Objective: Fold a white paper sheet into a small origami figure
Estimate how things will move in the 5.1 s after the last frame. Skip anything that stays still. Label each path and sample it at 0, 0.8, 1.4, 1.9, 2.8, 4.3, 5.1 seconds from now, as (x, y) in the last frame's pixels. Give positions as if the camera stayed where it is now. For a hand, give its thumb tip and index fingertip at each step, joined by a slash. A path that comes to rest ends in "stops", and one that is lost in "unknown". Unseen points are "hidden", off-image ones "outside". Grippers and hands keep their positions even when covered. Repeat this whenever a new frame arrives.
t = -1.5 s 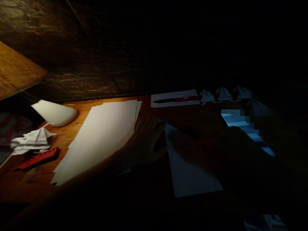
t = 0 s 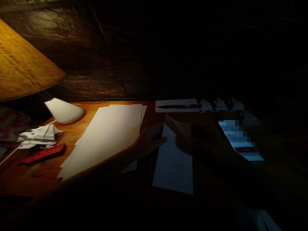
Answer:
white paper sheet with diagonal creases: (175, 156) (178, 160) (174, 160) (172, 161) (176, 172) (176, 174) (175, 174)
left hand: (170, 140)/(170, 132) (171, 144)/(173, 140) (167, 141)/(163, 141) (164, 141)/(167, 139) (159, 158)/(187, 150) (173, 161)/(189, 159) (172, 159)/(190, 158)
right hand: (187, 137)/(186, 130) (190, 132)/(189, 123) (191, 132)/(188, 129) (193, 130)/(188, 130) (190, 129)/(186, 128) (189, 133)/(187, 132) (190, 129)/(189, 129)

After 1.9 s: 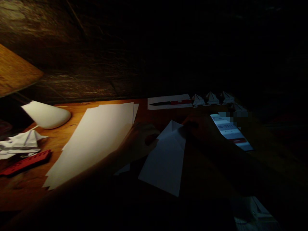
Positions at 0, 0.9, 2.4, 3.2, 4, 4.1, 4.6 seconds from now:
white paper sheet with diagonal creases: (167, 158) (171, 168) (171, 171) stops
left hand: (157, 139)/(160, 136) (153, 157)/(181, 146) (168, 158)/(183, 154) stops

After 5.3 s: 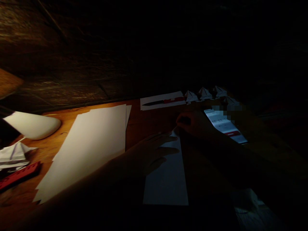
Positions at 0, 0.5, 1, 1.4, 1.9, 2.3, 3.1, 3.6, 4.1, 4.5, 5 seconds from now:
left hand: (162, 158)/(178, 153) (164, 158)/(178, 153) (164, 157)/(179, 152) (163, 157)/(179, 152) (164, 159)/(179, 153) (164, 158)/(179, 153) (169, 167)/(180, 153) (170, 184)/(179, 153) (165, 180)/(179, 153) (165, 181)/(179, 153) (166, 187)/(174, 154)
right hand: (179, 123)/(177, 123) (185, 124)/(175, 127) (179, 130)/(179, 131) (178, 134)/(178, 131) (178, 135)/(178, 131) (179, 135)/(179, 131) (179, 134)/(173, 129) (179, 134)/(176, 131) stops

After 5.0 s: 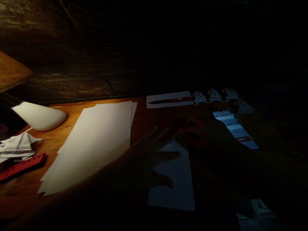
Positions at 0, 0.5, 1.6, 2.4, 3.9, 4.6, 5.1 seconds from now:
left hand: (171, 189)/(180, 155) (166, 180)/(164, 159) (159, 157)/(167, 156) (169, 166)/(167, 155) (162, 156)/(152, 163) (161, 154)/(151, 161) (162, 154)/(158, 156)
right hand: (184, 136)/(182, 132) (185, 135)/(182, 132) (184, 136)/(182, 132) (186, 137)/(176, 136) (193, 129)/(183, 128) (192, 128)/(184, 126) (192, 128)/(184, 126)

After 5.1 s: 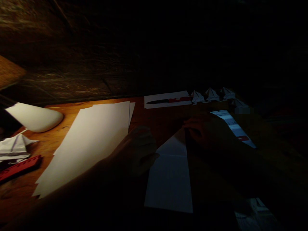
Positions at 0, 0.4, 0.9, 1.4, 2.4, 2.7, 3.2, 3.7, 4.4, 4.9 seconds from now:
white paper sheet with diagonal creases: (171, 173) (170, 173) (171, 174) (171, 174) (171, 174) (171, 174) (171, 173) (173, 170) (173, 157) (171, 158)
left hand: (159, 154)/(155, 157) (166, 161)/(175, 138) (168, 162)/(172, 139) (166, 161)/(171, 140) (163, 161)/(162, 151) (163, 162)/(155, 157) (163, 160)/(153, 158) (169, 184)/(181, 162) (164, 155)/(164, 123) (162, 143)/(167, 131)
right hand: (190, 129)/(182, 126) (188, 130)/(183, 128) (182, 138)/(172, 137) (180, 138)/(173, 137) (190, 132)/(179, 131) (192, 128)/(182, 128) (193, 127)/(184, 127) (189, 128)/(183, 124) (191, 115)/(178, 114) unknown

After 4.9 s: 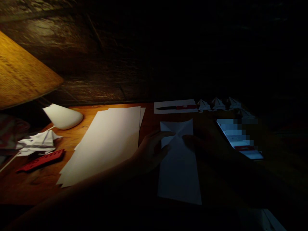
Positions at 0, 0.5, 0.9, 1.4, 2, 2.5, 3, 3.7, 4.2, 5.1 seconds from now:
white paper sheet with diagonal creases: (179, 160) (183, 159) (182, 165) (189, 166) (189, 175) (188, 176) (189, 176) (189, 176) (189, 176) (184, 176)
left hand: (171, 146)/(175, 135) (167, 139)/(169, 134) (164, 137)/(157, 130) (161, 137)/(164, 126) (166, 155)/(177, 152) (166, 159)/(176, 152) (168, 159)/(173, 155) (166, 158)/(172, 154) (165, 160)/(173, 152) (167, 147)/(166, 130)

